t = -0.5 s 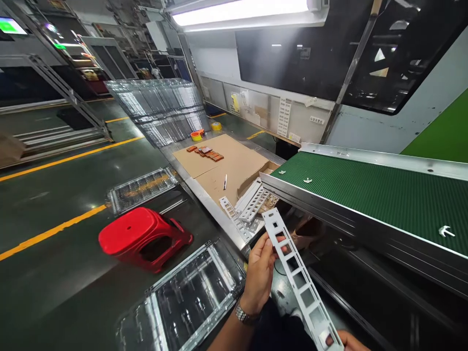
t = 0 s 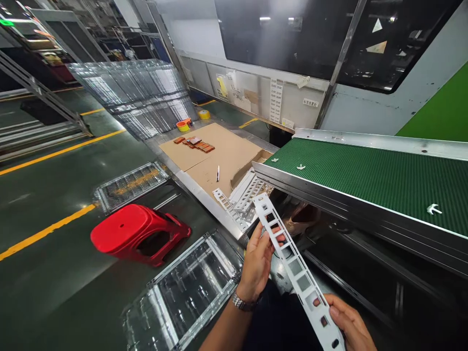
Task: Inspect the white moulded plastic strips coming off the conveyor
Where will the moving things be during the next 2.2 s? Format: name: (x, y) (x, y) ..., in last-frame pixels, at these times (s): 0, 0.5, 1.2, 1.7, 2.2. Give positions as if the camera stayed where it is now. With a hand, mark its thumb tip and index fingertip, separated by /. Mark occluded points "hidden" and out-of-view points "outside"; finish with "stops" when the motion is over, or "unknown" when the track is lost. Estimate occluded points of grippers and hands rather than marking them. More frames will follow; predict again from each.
right hand: (328, 306)/(313, 304) (334, 297)/(317, 295) (334, 297)/(317, 290) (339, 297)/(322, 289) (335, 302)/(322, 291)

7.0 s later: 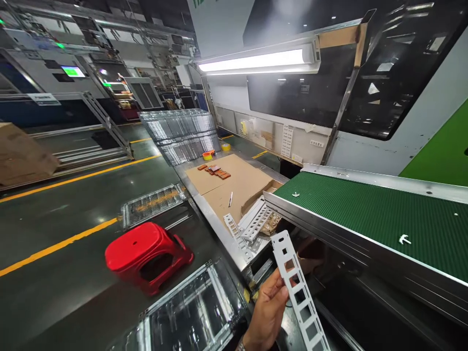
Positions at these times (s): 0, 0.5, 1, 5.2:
white plastic strip with square cut-outs: (301, 298) (297, 312) (302, 314) (308, 319)
left hand: (287, 287)/(290, 264) (284, 281)/(282, 266) (290, 292)/(298, 300) (273, 285)/(280, 274)

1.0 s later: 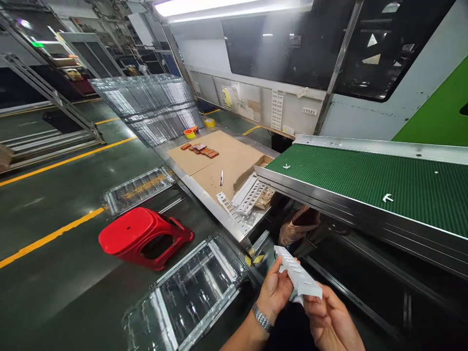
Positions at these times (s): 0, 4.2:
left hand: (285, 254)/(292, 259) (268, 250)/(275, 240)
right hand: (317, 287)/(310, 289) (345, 310)/(340, 294)

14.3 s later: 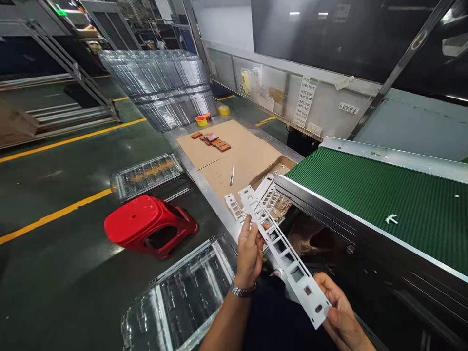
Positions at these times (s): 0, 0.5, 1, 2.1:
right hand: (332, 316)/(314, 291) (331, 319)/(316, 295) (326, 315)/(313, 294) (309, 277)/(302, 295)

